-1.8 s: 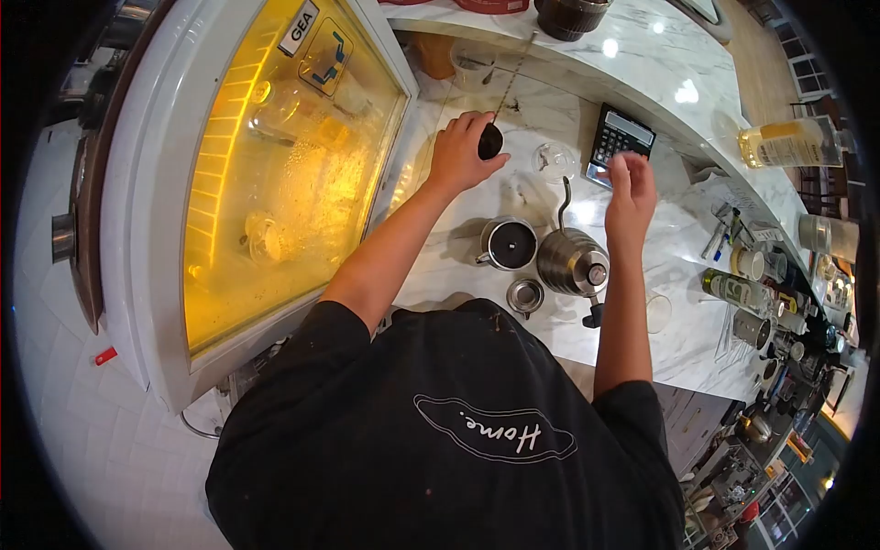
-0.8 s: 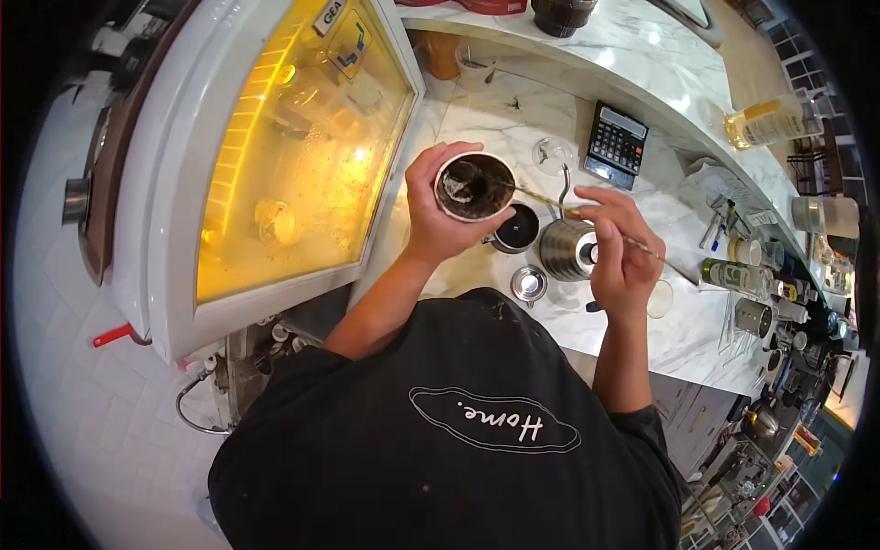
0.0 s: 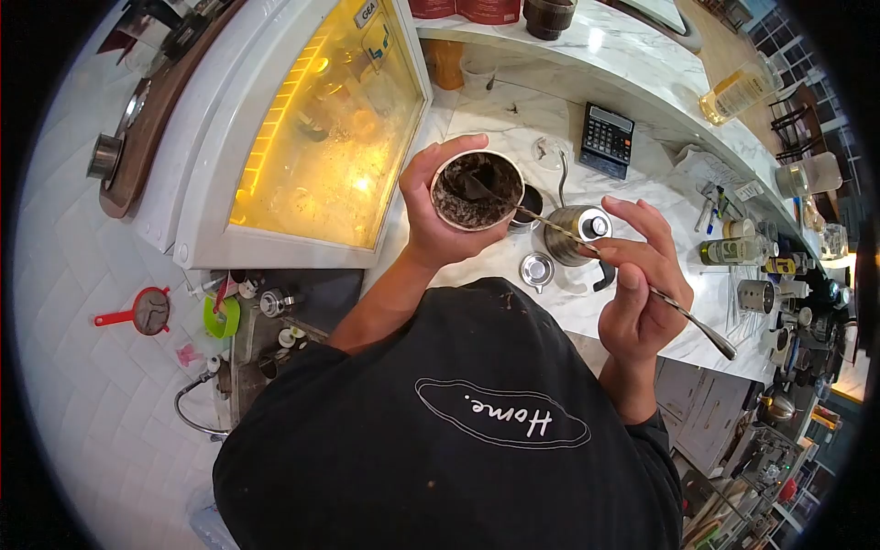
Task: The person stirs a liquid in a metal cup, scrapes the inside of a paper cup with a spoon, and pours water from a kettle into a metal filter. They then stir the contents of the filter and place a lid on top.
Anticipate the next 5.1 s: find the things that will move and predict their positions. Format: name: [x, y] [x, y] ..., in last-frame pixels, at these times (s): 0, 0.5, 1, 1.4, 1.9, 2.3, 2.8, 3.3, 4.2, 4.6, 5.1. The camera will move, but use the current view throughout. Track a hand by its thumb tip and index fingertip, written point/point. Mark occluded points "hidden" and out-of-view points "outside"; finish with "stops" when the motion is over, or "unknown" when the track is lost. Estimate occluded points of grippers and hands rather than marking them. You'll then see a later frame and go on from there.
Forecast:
paper cup with dark residue: [476, 191] [503, 206] [487, 197] [481, 183] [480, 181] [456, 187] [446, 189] stops
long twisted metal bar spoon: [594, 252] [638, 260] [616, 247] [584, 229] [608, 226] [608, 240] [581, 253] [580, 255] [582, 260] [582, 254] [568, 255]
left hand: [511, 211]/[437, 147] [531, 234]/[491, 151] [517, 213]/[452, 152] [511, 202]/[444, 145] [504, 204]/[454, 137] [474, 199]/[442, 161] [466, 210]/[419, 170] [505, 236]/[495, 208] [500, 220]/[494, 225] [502, 218]/[496, 230] [505, 218]/[495, 235]
right hand: [610, 255]/[601, 250] [647, 261]/[636, 262] [643, 245]/[605, 244] [607, 229]/[577, 222] [625, 217]/[588, 213] [614, 232]/[593, 229] [572, 245]/[564, 237] [573, 249]/[565, 240] [572, 251]/[565, 242] [574, 242]/[565, 235] [557, 241]/[553, 236]

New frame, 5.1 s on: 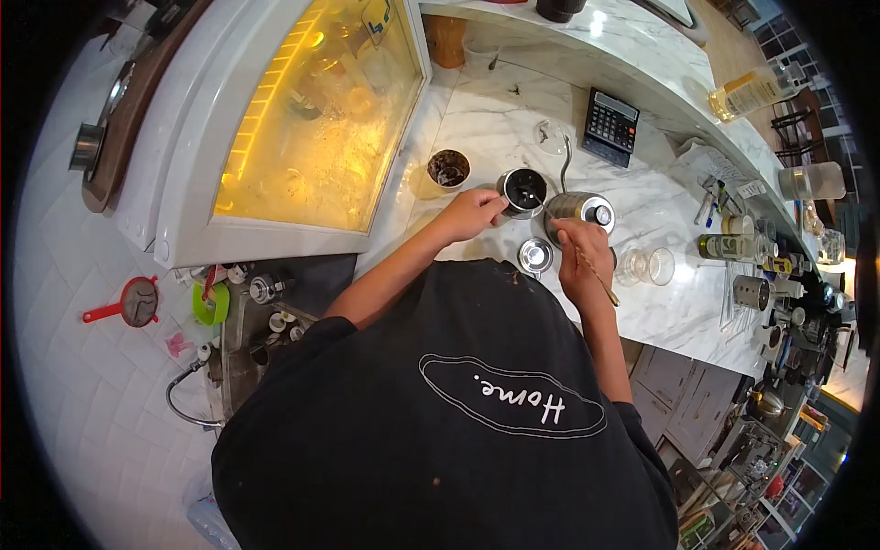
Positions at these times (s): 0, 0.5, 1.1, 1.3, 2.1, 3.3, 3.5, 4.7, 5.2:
long twisted metal bar spoon: [572, 245] [567, 241] [580, 227] [583, 220] [583, 228] [586, 227] [576, 226] [579, 231] [591, 219]
right hand: [563, 231]/[558, 225] [553, 225]/[551, 217] [567, 219]/[561, 215] [573, 212]/[566, 208] [569, 215]/[563, 212] [573, 214]/[566, 211] [563, 215]/[558, 210] [563, 222]/[558, 215] [578, 214]/[571, 210]

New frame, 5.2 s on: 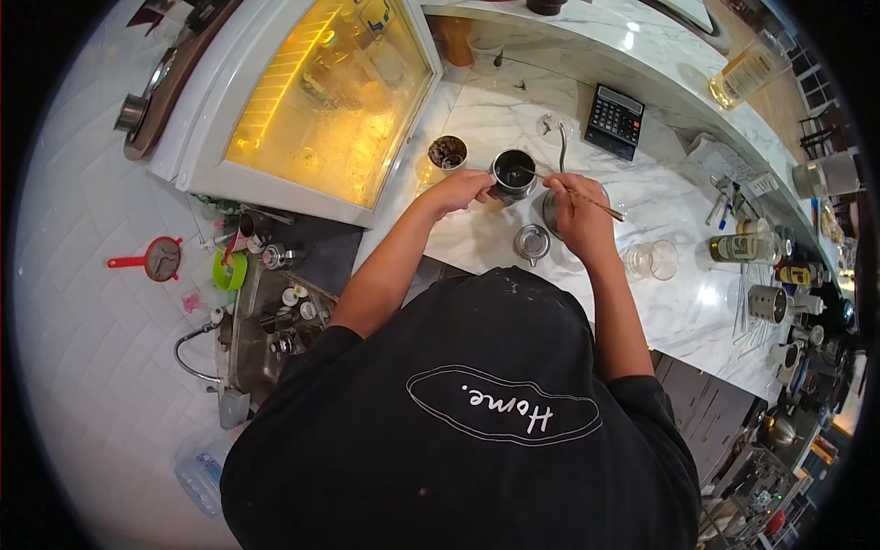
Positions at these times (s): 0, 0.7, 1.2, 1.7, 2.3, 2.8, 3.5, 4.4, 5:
long twisted metal bar spoon: [569, 191] [567, 179] [578, 175] [578, 186] [571, 173] [577, 177] [578, 178] [590, 187] [613, 200]
left hand: [494, 180]/[493, 195] [494, 180]/[487, 194] [494, 180]/[489, 194] [494, 180]/[495, 194] [494, 181]/[495, 194] [495, 180]/[495, 194] [494, 178]/[490, 194] [492, 183]/[484, 175] [471, 170]/[423, 146]
right hand: [554, 185]/[549, 183] [552, 175]/[548, 174] [562, 174]/[559, 174] [563, 180]/[557, 179] [556, 169]/[551, 169] [565, 172]/[559, 171] [566, 173]/[559, 172] [583, 182]/[572, 176] [624, 192]/[601, 191]

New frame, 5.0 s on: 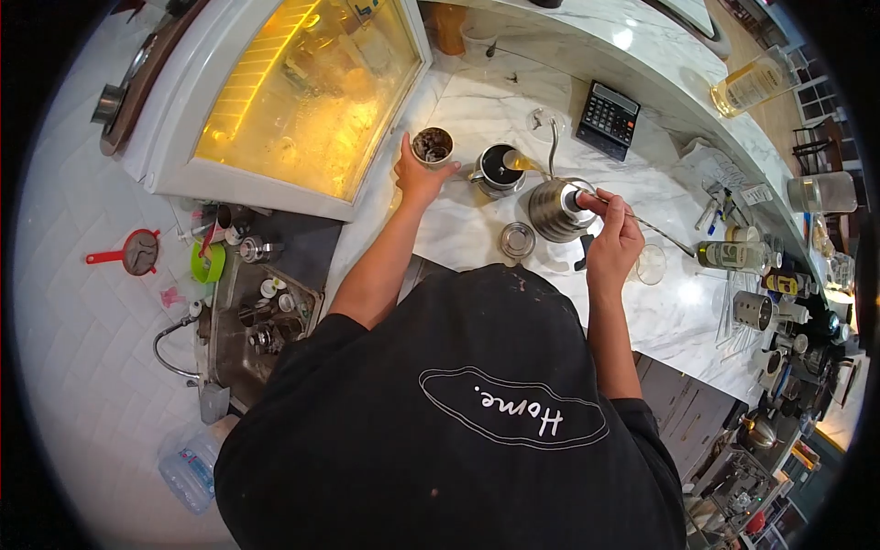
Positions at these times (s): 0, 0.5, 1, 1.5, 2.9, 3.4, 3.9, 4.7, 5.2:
paper cup with dark residue: [432, 147] [435, 163] [479, 217] [478, 222] [474, 209] [481, 208] [448, 195] [435, 157] [436, 158]
long twisted metal bar spoon: [605, 205] [604, 212] [590, 246] [588, 262] [588, 255] [599, 223] [634, 203] [575, 195] [565, 188]
left hand: [457, 164]/[408, 138] [461, 184]/[420, 139] [490, 239]/[481, 177] [490, 244]/[485, 181] [501, 227]/[459, 165] [498, 227]/[466, 168] [475, 211]/[436, 161] [458, 171]/[420, 144] [480, 207]/[456, 174]
right hand: [617, 198]/[593, 194] [639, 215]/[605, 205] [583, 234]/[566, 232] [571, 248]/[555, 247] [578, 239]/[551, 233] [606, 208]/[574, 208] [666, 209]/[642, 202] [569, 185]/[553, 188] [550, 181]/[544, 181]

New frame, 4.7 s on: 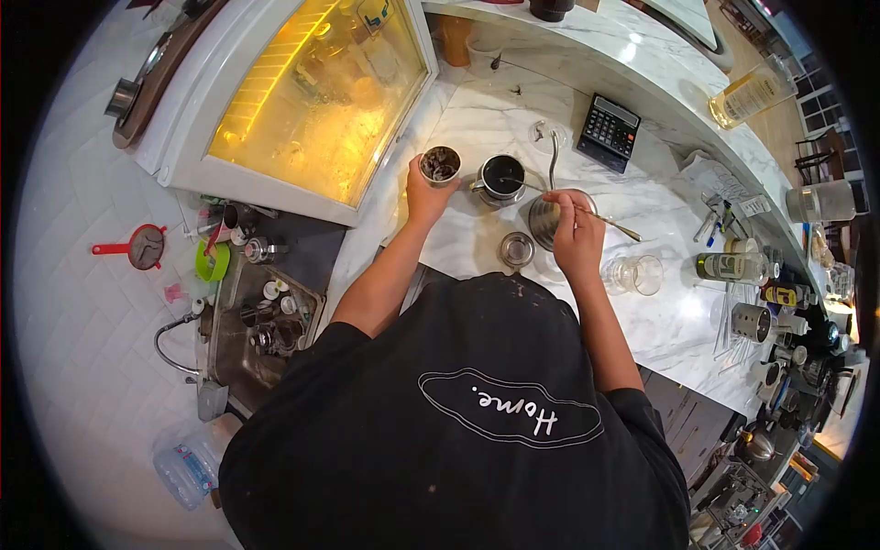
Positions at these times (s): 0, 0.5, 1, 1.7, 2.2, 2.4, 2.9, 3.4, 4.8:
long twisted metal bar spoon: [572, 205] [563, 198] [562, 200] [558, 188] [551, 223] [546, 217] [545, 226] [547, 232] [548, 193]
left hand: [460, 180]/[424, 153] [481, 215]/[458, 183] [482, 183]/[478, 199] [483, 184]/[479, 201] [482, 186]/[478, 203] stops
right hand: [567, 194]/[551, 198] [548, 191]/[542, 191] [547, 194]/[544, 192] [543, 187]/[540, 184] [534, 210]/[533, 203] [531, 207]/[529, 197] [533, 213]/[531, 204] [538, 217]/[533, 207] [535, 186]/[532, 185]

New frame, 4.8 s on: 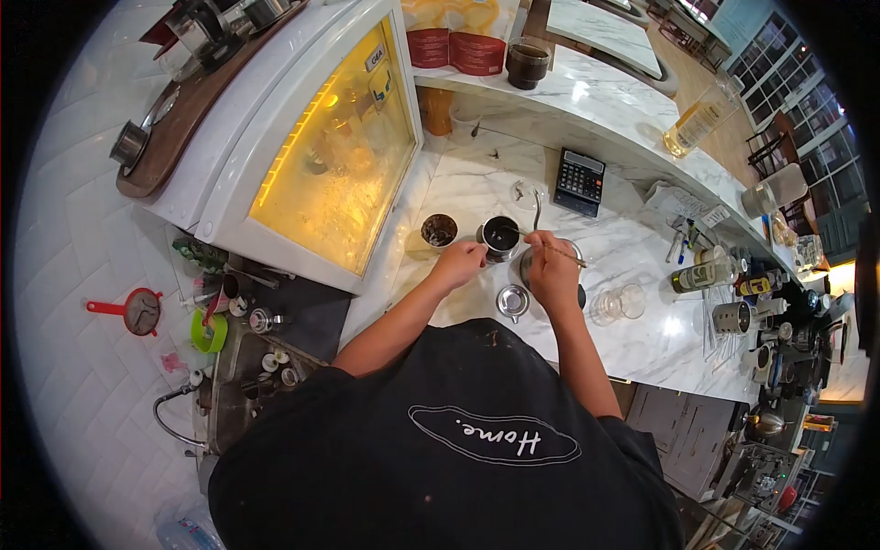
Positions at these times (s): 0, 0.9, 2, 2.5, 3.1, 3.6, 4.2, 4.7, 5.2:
long twisted metal bar spoon: [545, 245] [552, 247] [546, 263] [557, 252] [556, 250] [554, 252] [549, 254] stops

